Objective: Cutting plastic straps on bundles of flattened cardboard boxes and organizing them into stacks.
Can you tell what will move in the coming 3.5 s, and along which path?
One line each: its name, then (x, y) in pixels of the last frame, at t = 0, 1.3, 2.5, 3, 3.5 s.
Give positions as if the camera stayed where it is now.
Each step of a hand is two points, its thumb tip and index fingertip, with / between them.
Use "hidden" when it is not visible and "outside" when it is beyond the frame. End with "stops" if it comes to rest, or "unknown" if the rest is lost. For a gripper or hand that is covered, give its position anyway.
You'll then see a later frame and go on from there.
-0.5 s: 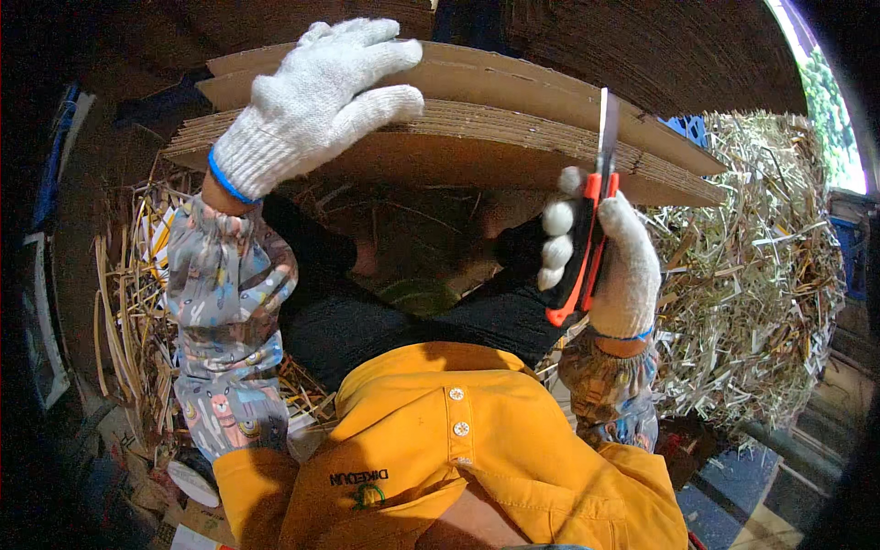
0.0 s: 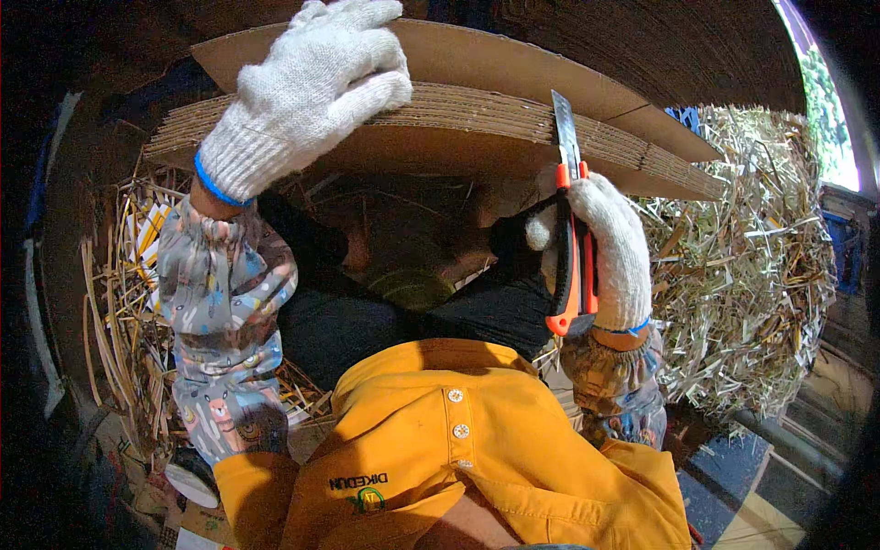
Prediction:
orange and black utility knife: (573, 227) (492, 284) (584, 218) (527, 265) (532, 242)
right hand: (583, 183)/(555, 184) (496, 262)/(476, 241) (595, 182)/(591, 142) (537, 243)/(533, 177) (537, 216)/(538, 156)

